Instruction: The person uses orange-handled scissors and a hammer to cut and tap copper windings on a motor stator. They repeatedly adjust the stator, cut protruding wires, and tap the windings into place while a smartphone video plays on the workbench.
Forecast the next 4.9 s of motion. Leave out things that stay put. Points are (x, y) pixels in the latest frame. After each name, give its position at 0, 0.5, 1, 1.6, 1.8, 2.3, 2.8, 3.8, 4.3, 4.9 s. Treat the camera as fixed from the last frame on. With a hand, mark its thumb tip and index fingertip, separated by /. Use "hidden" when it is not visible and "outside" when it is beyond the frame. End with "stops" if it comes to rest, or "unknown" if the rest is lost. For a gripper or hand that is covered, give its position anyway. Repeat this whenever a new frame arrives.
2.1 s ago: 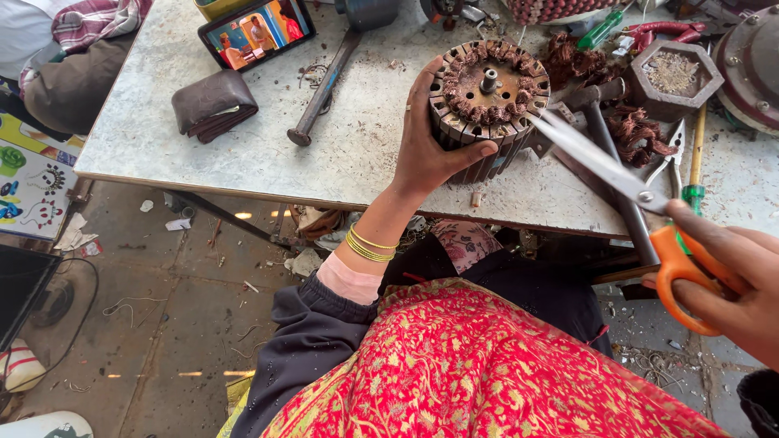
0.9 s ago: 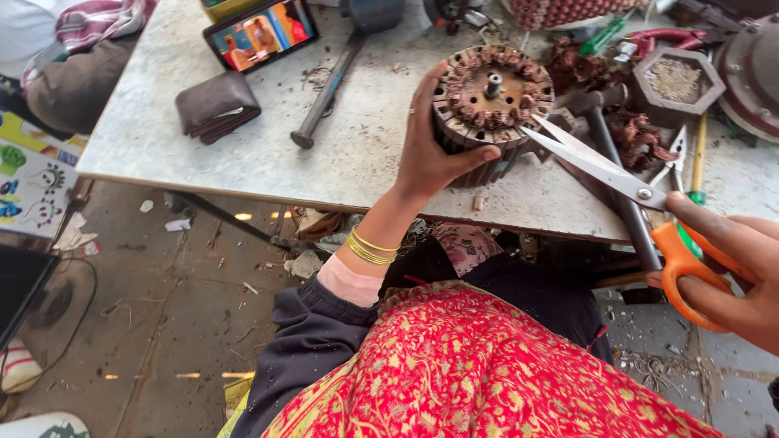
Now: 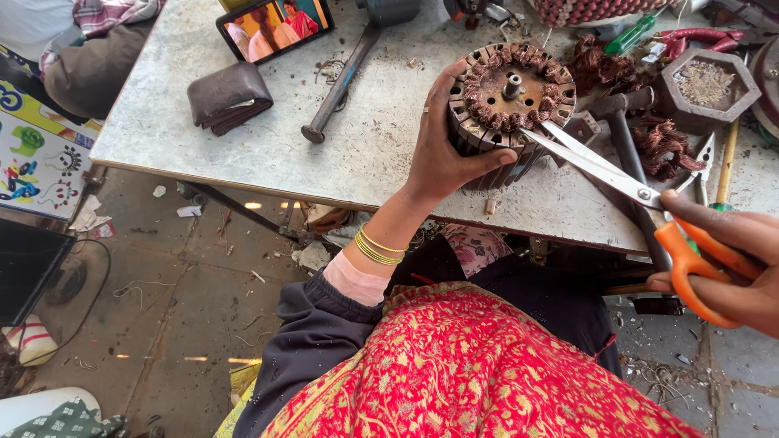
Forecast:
orange-handled scissors: (644, 195) (658, 223) (586, 214) (589, 206) (575, 216) (582, 209) (582, 198) (528, 207) (511, 218) (495, 222)
left hand: (510, 166)/(460, 67) (512, 165)/(462, 68) (505, 165)/(459, 69) (508, 7)/(530, 24) (507, 7)/(538, 43) (510, 4)/(533, 41) (517, 16)/(530, 48) (557, 407)/(587, 328) (545, 341)/(570, 318) (507, 315)/(505, 301)
right hand: (690, 268)/(666, 204) (697, 285)/(682, 232) (683, 251)/(607, 287) (694, 234)/(607, 283) (643, 274)/(590, 292) (663, 248)/(603, 286) (657, 229)/(599, 273) (544, 270)/(527, 202) (596, 298)/(599, 228) (628, 209)/(663, 189)

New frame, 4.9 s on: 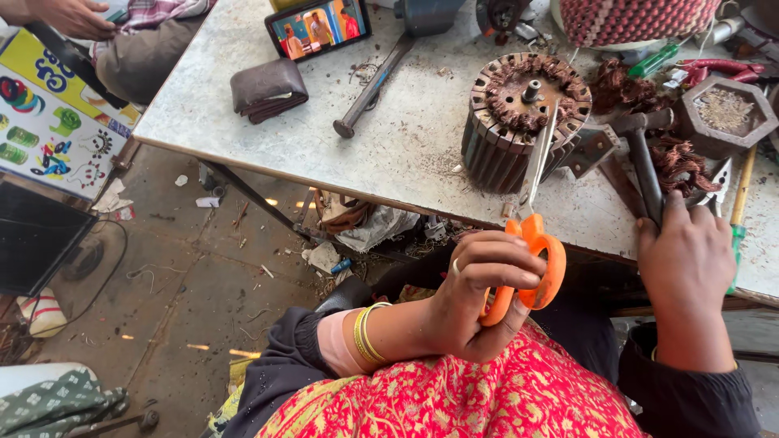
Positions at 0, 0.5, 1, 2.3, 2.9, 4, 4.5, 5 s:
orange-handled scissors: (526, 204) (527, 201) (531, 206) (510, 192) (504, 188) (468, 166) (469, 169) (505, 197)
claw hammer: (646, 180) (697, 168) (681, 171) (612, 180) outside (618, 152) stops
left hand: (529, 295)/(532, 276) (540, 334)/(520, 293) (519, 335)/(504, 295) (466, 291)/(454, 278) (458, 284)/(447, 274) (328, 172)/(366, 198) (339, 189)/(379, 203) (466, 283)/(510, 279)
right hand: (643, 222)/(679, 204) (689, 220)/(714, 185) (650, 241)/(685, 186) (594, 248)/(628, 195) (766, 275)/(758, 244) (602, 221)/(630, 163) stops

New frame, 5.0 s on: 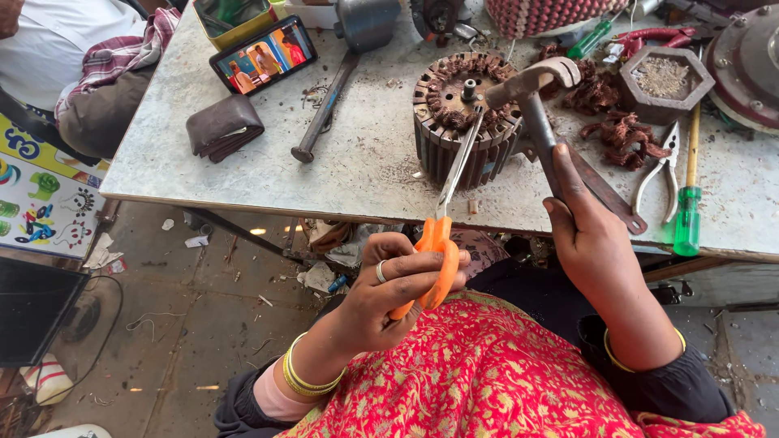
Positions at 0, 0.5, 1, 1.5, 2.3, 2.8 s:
orange-handled scissors: (443, 201) (412, 192) (410, 191) (411, 191) (417, 199) (432, 206)
claw hammer: (544, 140) (548, 146) (551, 144) (548, 142) (611, 136) (591, 169)
left hand: (422, 289)/(457, 279) (318, 243)/(332, 227) (324, 227)/(338, 214) (336, 222)/(359, 213) (328, 228)/(381, 215) (334, 244)/(394, 220)
right hand: (547, 207)/(561, 149) (548, 208)/(565, 149) (550, 205)/(567, 149) (547, 204)/(565, 147) (604, 189)/(629, 142) (598, 200)/(610, 167)

